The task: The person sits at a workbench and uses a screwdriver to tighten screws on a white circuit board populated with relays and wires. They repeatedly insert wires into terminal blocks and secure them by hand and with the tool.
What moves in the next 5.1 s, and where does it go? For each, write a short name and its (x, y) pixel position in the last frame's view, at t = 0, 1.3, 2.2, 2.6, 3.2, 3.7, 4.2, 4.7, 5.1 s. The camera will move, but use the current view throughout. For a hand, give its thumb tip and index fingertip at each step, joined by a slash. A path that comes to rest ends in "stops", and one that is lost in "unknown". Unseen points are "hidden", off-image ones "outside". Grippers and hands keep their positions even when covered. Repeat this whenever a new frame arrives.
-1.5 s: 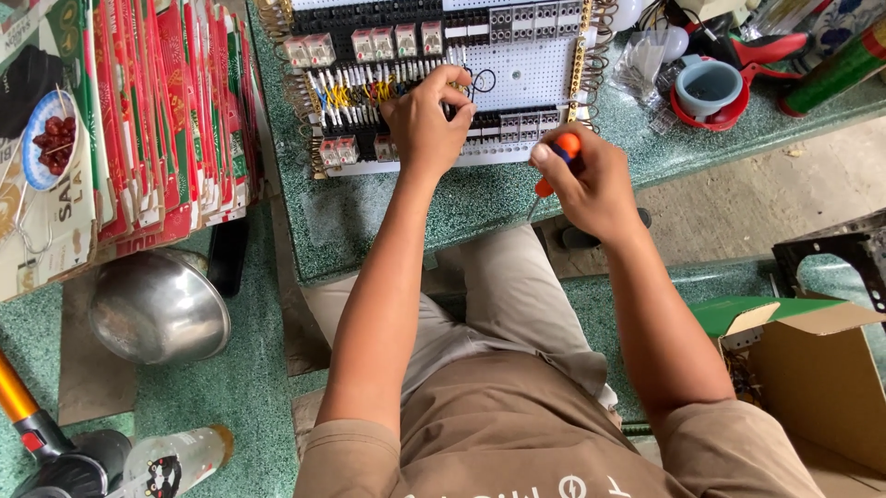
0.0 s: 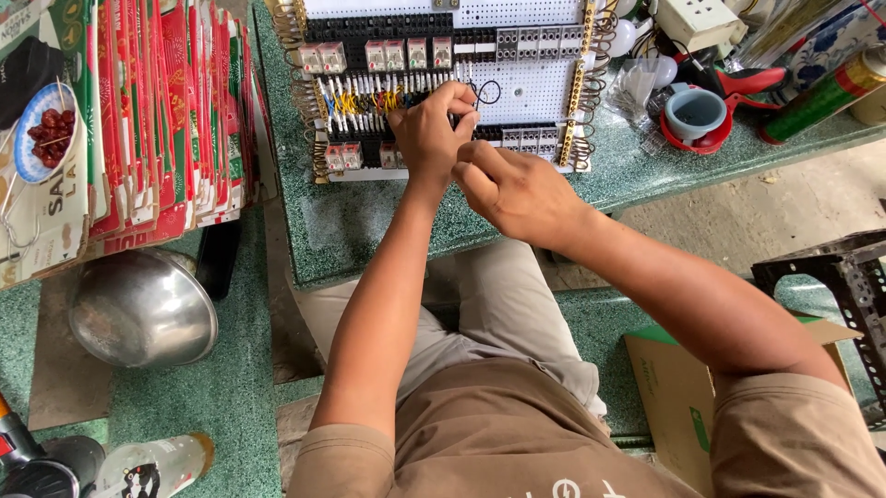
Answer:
orange and blue screwdriver: (478, 163) (479, 166) (483, 164) (604, 168) (630, 229) (588, 211) (505, 181) (488, 175) (488, 188)
right hand: (468, 176)/(467, 171) (476, 176)/(465, 170) (481, 182)/(481, 189) (619, 185)/(602, 196) (651, 248)/(641, 249) (589, 229)/(588, 242) (499, 201)/(496, 203) (465, 205)/(468, 181) (485, 214)/(478, 188)

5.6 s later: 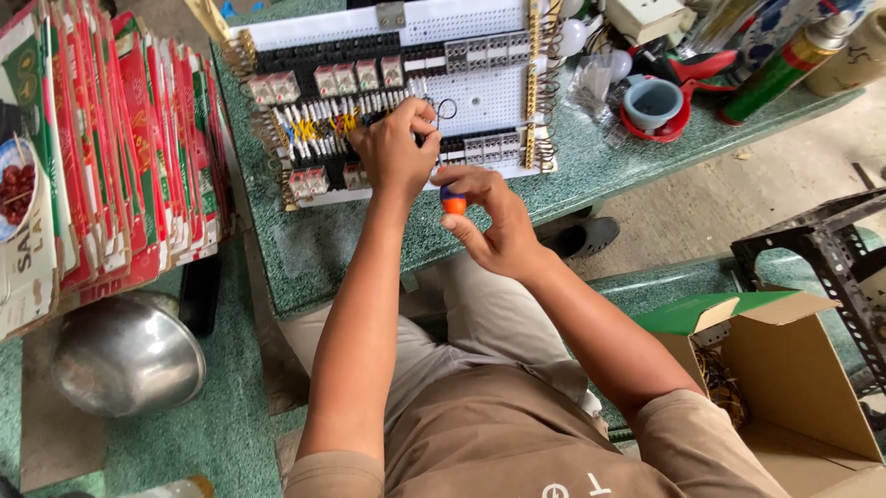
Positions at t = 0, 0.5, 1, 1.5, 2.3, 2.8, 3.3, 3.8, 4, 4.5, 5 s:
orange and blue screwdriver: (450, 192) (456, 193) (447, 188) (452, 183) (450, 171) (449, 186) (519, 132) (460, 111) (454, 108) (450, 111) (464, 109)
left hand: (436, 136)/(432, 122) (435, 135)/(434, 122) (436, 135)/(433, 123) (437, 136)/(435, 123) (437, 137)/(433, 125) (428, 135)/(429, 125) (439, 123)/(413, 116) (435, 124)/(411, 115) (434, 125)/(419, 111) (429, 127)/(425, 104) (436, 126)/(427, 104)
right hand: (444, 220)/(446, 186) (443, 219)/(444, 198) (434, 215)/(432, 198) (449, 204)/(442, 188) (444, 189)/(450, 182) (428, 199)/(451, 192) (511, 89)/(527, 105) (446, 117)/(441, 101) (445, 111)/(439, 103) (441, 113)/(431, 101) (451, 120)/(442, 93)

